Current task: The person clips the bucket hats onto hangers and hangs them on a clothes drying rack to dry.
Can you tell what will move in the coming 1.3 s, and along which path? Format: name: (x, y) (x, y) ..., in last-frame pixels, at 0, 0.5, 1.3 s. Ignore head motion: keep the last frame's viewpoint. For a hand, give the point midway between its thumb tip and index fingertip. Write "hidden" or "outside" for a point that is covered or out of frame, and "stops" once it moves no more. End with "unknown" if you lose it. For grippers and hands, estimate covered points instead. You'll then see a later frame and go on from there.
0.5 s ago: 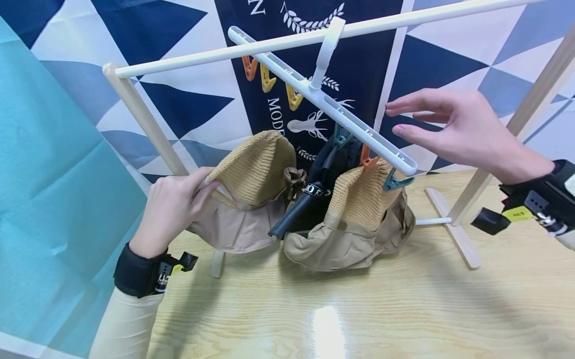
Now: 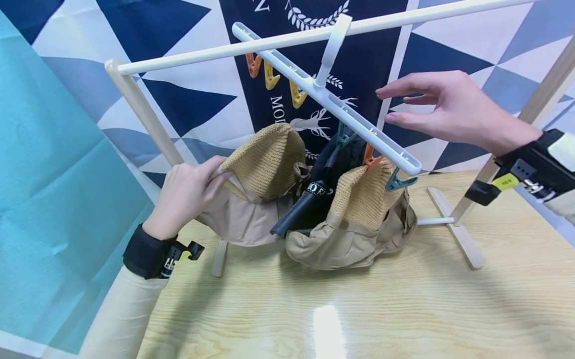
left hand: (240, 170) (247, 166) (250, 164)
right hand: (395, 107) (382, 101) (373, 90)

